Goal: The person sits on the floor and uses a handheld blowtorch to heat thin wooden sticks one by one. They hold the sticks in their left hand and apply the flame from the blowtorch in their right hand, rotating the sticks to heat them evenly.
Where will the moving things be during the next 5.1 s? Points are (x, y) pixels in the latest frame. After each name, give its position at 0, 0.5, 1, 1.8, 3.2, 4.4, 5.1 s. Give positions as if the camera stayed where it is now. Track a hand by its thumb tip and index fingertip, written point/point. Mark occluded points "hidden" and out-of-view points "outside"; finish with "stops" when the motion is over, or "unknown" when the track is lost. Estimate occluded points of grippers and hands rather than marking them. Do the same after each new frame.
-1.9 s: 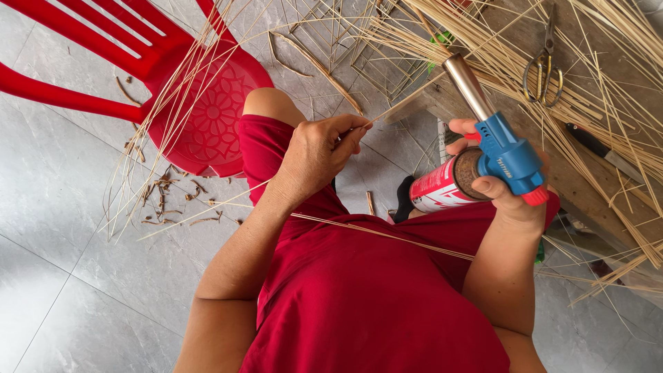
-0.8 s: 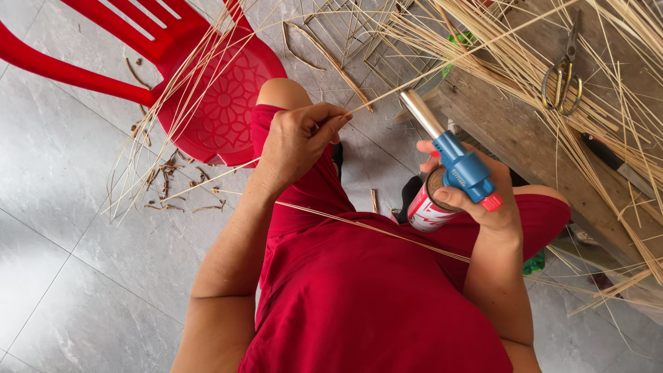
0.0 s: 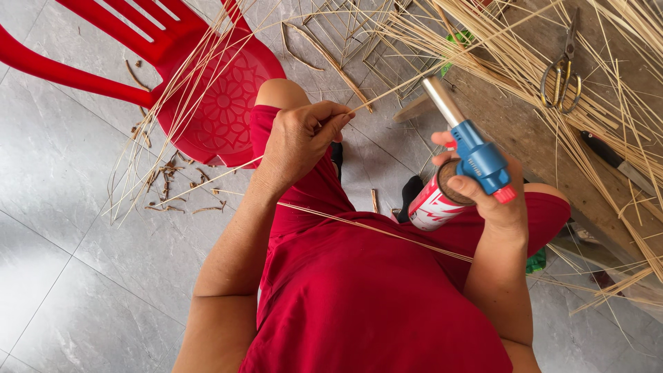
blue blowtorch with red and white gas canister: (464, 174) (467, 174) (466, 172) (445, 154) (451, 165) (455, 160) (464, 166)
long thin wooden stick: (373, 100) (373, 99) (373, 100) (387, 114) (360, 98) stops
left hand: (347, 117)/(350, 113) (349, 116)/(350, 112) (352, 116)/(354, 113) (369, 130)/(371, 125) (323, 123)/(323, 116) (328, 122)/(329, 121) (325, 119)/(326, 115)
right hand: (451, 181)/(455, 136) (460, 184)/(459, 137) (454, 183)/(454, 135) (435, 163)/(432, 112) (435, 169)/(437, 128) (443, 162)/(447, 122) (451, 168)/(456, 130)

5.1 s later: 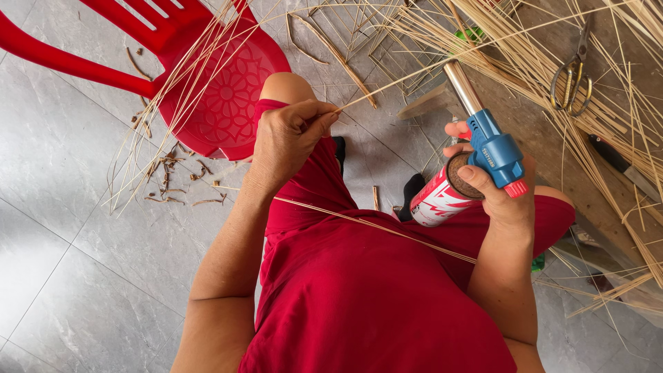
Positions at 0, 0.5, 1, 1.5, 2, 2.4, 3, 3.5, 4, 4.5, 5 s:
blue blowtorch with red and white gas canister: (473, 167) (473, 165) (474, 165) (484, 162) (489, 171) (485, 174) (502, 182) (490, 171) (487, 155) (480, 138) (480, 139)
long thin wooden stick: (375, 92) (374, 92) (374, 92) (377, 89) (383, 92) (389, 94) (393, 90) (405, 97) (410, 149) (387, 154) (383, 154)
left hand: (334, 115)/(335, 111) (332, 115)/(332, 109) (331, 114)/(331, 108) (337, 112)/(338, 110) (347, 114)/(350, 110) (352, 116)/(354, 110) (352, 114)/(354, 106) (359, 122)/(360, 113) (447, 216)/(449, 126) (456, 195)/(452, 114) (457, 197)/(454, 118)
right hand: (460, 168)/(467, 130) (461, 167)/(465, 126) (461, 166)/(468, 126) (476, 161)/(484, 120) (483, 181)/(487, 132) (480, 185)/(483, 135) (505, 197)/(496, 146) (493, 182)/(487, 131) (493, 162)/(481, 109) (513, 162)/(546, 143) (517, 153)/(545, 158)

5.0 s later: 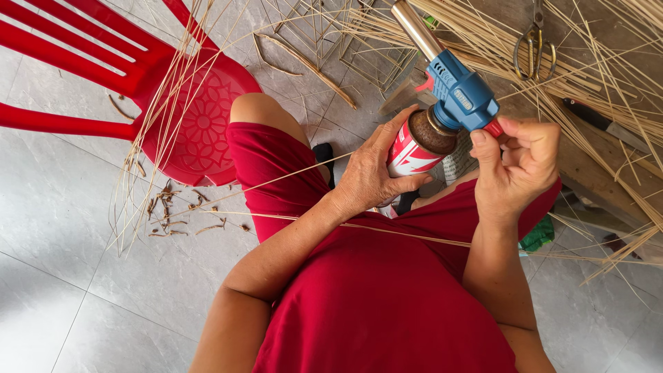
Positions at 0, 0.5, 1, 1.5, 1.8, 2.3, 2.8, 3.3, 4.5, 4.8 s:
blue blowtorch with red and white gas canister: (440, 121) (438, 118) (438, 126) (428, 123) (430, 122) (426, 123) (424, 123) (425, 121) (417, 123) (419, 123)
long thin wooden stick: (350, 153) (350, 151) (361, 146) (349, 150) (350, 149) (346, 151) (343, 152) stops
left hand: (430, 182)/(411, 106) (432, 180)/(412, 104) (432, 186)/(405, 89) (437, 170)/(394, 76) (445, 165)/(410, 71) (439, 162)/(415, 74) (434, 162)/(416, 74) (439, 160)/(420, 74) (437, 156)/(421, 82) (437, 156)/(424, 87)
right hand: (478, 129)/(506, 129) (476, 125)/(501, 118) (466, 133)/(495, 124) (468, 128)/(493, 125) (466, 134)/(492, 130) (450, 136)/(480, 134) (443, 137)/(468, 133) (441, 137)/(472, 136) (426, 147)/(457, 141) (420, 149)/(450, 142)

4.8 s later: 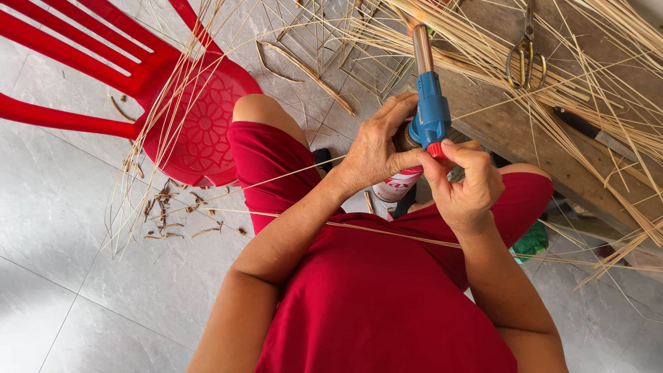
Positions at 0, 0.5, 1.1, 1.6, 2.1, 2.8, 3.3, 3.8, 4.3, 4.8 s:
blue blowtorch with red and white gas canister: (418, 130) (417, 129) (419, 133) (426, 139) (429, 140) (430, 141) (432, 141) (439, 155) (456, 155) (462, 162)
long thin wooden stick: (342, 157) (338, 160) (341, 158) (348, 155) (351, 154) (352, 154) (355, 153) (363, 153) (381, 144) (399, 141)
left hand: (436, 162)/(424, 95) (436, 158)/(420, 89) (438, 165)/(420, 93) (441, 176)/(426, 94) (443, 176)/(426, 97) (443, 177)/(427, 98) (445, 174)/(430, 98) (449, 185)/(444, 110) (467, 187)/(462, 110) (469, 193)/(476, 108)
right hand: (420, 155)/(449, 149) (420, 155)/(450, 150) (425, 158)/(452, 158) (434, 170)/(464, 170) (438, 169)/(465, 171) (442, 170)/(465, 173) (442, 172)/(467, 173) (443, 191)/(476, 187) (441, 189)/(473, 139) (440, 182)/(465, 150)

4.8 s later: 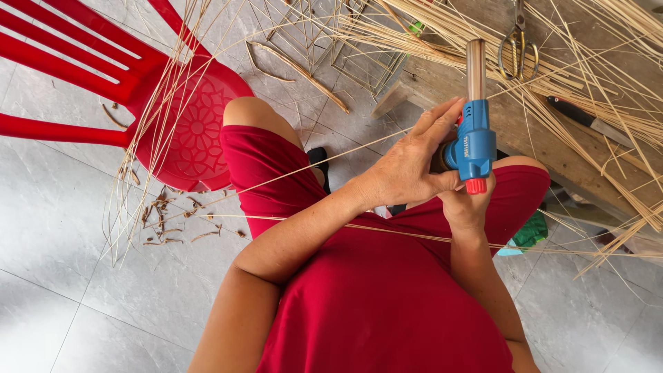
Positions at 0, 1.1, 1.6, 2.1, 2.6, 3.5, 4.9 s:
blue blowtorch with red and white gas canister: (454, 154) (514, 159) (479, 171) (485, 153) (491, 147) (500, 141) (457, 166)
long thin wooden stick: (388, 137) (385, 126) (379, 95) (376, 94) (380, 94) stops
left hand: (462, 186)/(464, 99) (329, 153)/(326, 152) (324, 127)/(325, 127) (325, 122)/(325, 122) (324, 125)/(323, 124) (329, 120)/(328, 120) (333, 118)/(334, 113)
right hand: (433, 176)/(457, 142) (526, 160)/(516, 123) (474, 171)/(477, 138) (482, 149)/(482, 122) (492, 143)/(492, 115) (499, 136)/(501, 108) (459, 167)/(451, 133)

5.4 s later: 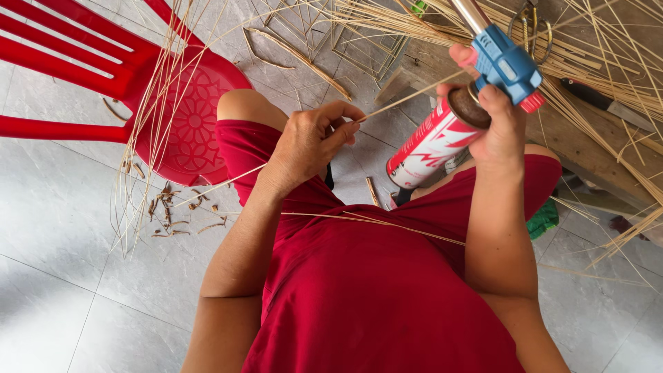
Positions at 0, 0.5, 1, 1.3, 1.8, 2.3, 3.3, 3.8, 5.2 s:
blue blowtorch with red and white gas canister: (480, 96) (486, 104) (448, 137) (455, 133) (476, 117) (460, 84) (462, 113) (467, 103) (423, 150)
long thin wooden stick: (406, 98) (361, 70) (362, 65) (362, 63) (368, 66) (396, 98) (360, 63) (359, 65) (353, 67)
left hand: (354, 126)/(357, 116) (298, 120)/(302, 116) (312, 106)/(315, 104) (310, 106)/(314, 105) (317, 109)/(320, 106) (345, 135)/(350, 124) (312, 114)/(314, 113) (312, 116)/(315, 114) (307, 107)/(314, 109)
right hand: (488, 91)/(478, 54) (492, 104)/(478, 58) (442, 141)/(434, 103) (446, 138)/(441, 99) (475, 118)/(470, 82) (457, 83)/(450, 45) (454, 116)/(452, 74) (461, 102)/(463, 62) (415, 158)/(408, 118)

